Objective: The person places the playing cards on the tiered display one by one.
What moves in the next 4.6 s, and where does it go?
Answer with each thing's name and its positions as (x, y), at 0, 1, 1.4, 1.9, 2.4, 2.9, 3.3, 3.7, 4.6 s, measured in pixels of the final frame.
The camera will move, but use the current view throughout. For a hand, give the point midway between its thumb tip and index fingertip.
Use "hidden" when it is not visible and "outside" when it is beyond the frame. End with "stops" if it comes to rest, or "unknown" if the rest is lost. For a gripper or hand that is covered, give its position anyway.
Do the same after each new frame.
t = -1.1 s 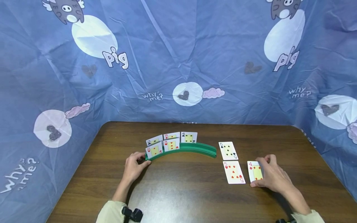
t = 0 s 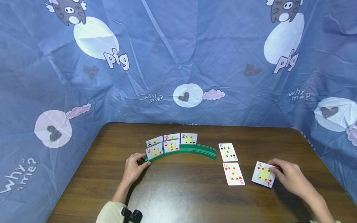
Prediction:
four of diamonds playing card: (264, 175) (245, 154) (234, 148) (221, 141) (205, 139) (195, 140) (190, 143) stops
right hand: (262, 163) (244, 145) (234, 140) (220, 134) (205, 131) (195, 132) (190, 135) stops

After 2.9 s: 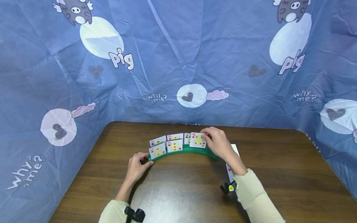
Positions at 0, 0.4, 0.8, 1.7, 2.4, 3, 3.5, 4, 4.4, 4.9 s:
four of diamonds playing card: (199, 141) (193, 143) stops
right hand: (198, 133) (193, 136) (192, 137) (192, 138) (192, 141) (195, 137) (209, 131) (222, 133) (226, 140) (224, 151)

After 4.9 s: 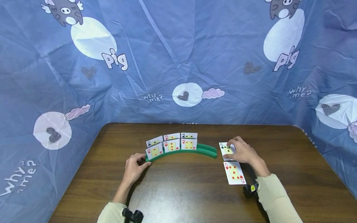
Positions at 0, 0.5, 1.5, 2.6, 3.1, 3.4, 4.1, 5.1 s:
five of spades playing card: (228, 151) (228, 151) (228, 150) (231, 147) (233, 141) (231, 135) (216, 131) (207, 138)
right hand: (221, 149) (221, 152) (221, 149) (229, 138) (233, 133) (231, 127) (216, 124) (207, 130)

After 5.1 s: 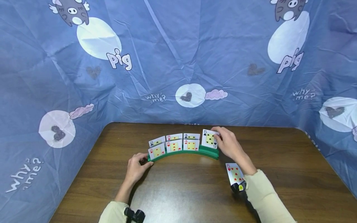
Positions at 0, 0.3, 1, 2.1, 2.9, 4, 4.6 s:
right hand: (210, 131) (209, 132) (209, 135) (228, 154) (228, 176) stops

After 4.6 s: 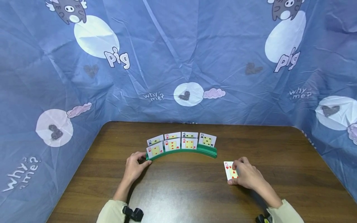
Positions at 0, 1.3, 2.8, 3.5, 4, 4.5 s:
five of hearts playing card: (233, 171) (239, 171) (212, 140) (207, 145) stops
right hand: (226, 173) (237, 161) (213, 134) (207, 139) stops

